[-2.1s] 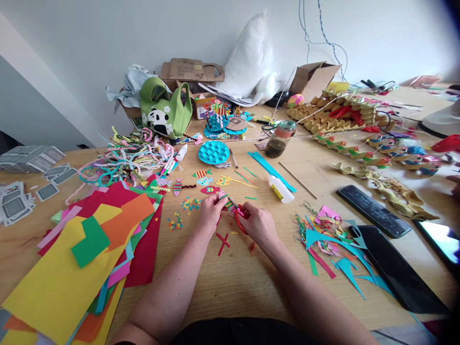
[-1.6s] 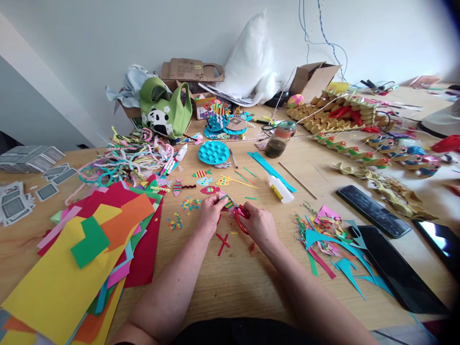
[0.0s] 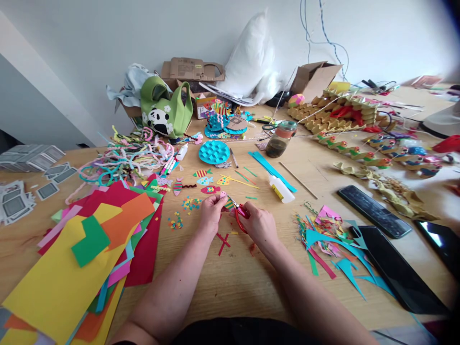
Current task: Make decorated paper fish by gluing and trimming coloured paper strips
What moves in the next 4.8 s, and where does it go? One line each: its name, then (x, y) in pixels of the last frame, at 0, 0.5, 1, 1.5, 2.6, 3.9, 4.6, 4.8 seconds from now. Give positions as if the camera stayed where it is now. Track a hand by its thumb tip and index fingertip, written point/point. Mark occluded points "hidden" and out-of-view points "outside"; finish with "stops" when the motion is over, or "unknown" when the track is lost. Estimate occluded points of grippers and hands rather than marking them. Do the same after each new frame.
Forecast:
red-handled scissors: (239, 212) (239, 211) (239, 211) (239, 211) (244, 209) (255, 207) (259, 205) (262, 203)
green striped paper fish: (228, 203) (228, 204) (228, 204) (228, 204) (227, 203) (232, 205) (235, 206) (238, 205)
left hand: (229, 197)/(228, 198) (229, 196)/(228, 198) (229, 196)/(227, 198) (230, 197)/(228, 199) (229, 196)/(227, 197) (238, 203)/(235, 203) (238, 200)/(234, 207) (237, 200)/(235, 203)
right hand: (236, 209)/(243, 216) (235, 210)/(243, 216) (235, 211)/(244, 216) (235, 210)/(243, 215) (239, 206)/(245, 212) (238, 210)/(247, 202) (240, 208)/(249, 201) (244, 206)/(251, 199)

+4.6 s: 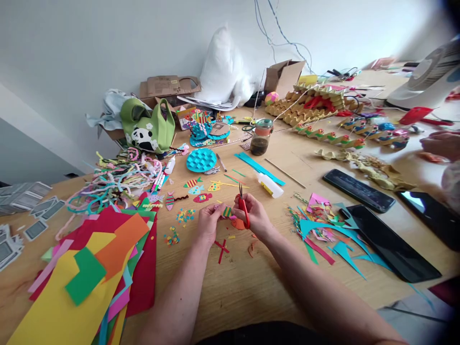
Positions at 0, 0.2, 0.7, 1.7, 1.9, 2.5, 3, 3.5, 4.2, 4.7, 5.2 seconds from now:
red-handled scissors: (244, 207) (247, 204) (246, 205) (249, 201) (247, 202) (244, 225) (285, 273) (283, 268) stops
green striped paper fish: (226, 212) (228, 209) (227, 206) (229, 206) (229, 208) (213, 198) (217, 202) (219, 204) (198, 184) (208, 175) (204, 179)
left hand: (227, 205)/(226, 212) (226, 205)/(226, 208) (229, 207)/(228, 210) (224, 202)/(227, 209) (226, 205)/(226, 209) (208, 197)/(208, 200) (212, 200)/(212, 203) (218, 202)/(218, 205) (197, 197)/(210, 206) (198, 196)/(209, 206) (202, 196)/(211, 207)
right hand: (230, 213)/(238, 204) (233, 210)/(240, 202) (233, 209)/(239, 203) (236, 205)/(242, 201) (234, 206)/(240, 201) (240, 230)/(245, 228) (285, 276)/(290, 274) (215, 208)/(223, 207) (198, 181)/(203, 184) (208, 171)/(212, 174) (202, 175)/(207, 176)

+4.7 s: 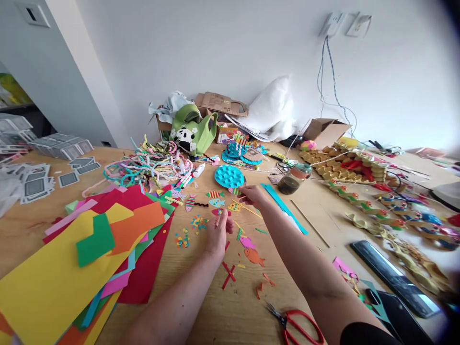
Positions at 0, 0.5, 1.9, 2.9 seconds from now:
right hand: (236, 188)/(239, 193) (229, 190)/(233, 192) (250, 205)/(239, 203) (250, 201)/(240, 195)

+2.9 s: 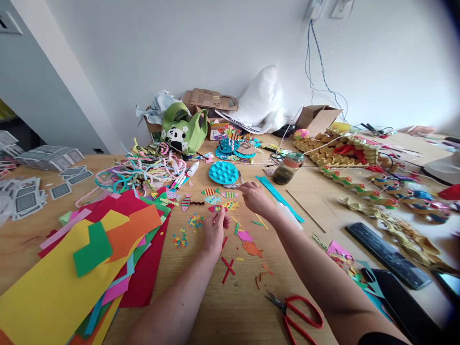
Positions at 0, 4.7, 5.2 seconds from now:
right hand: (245, 195)/(235, 190) (262, 207)/(260, 208) (235, 219)/(235, 218)

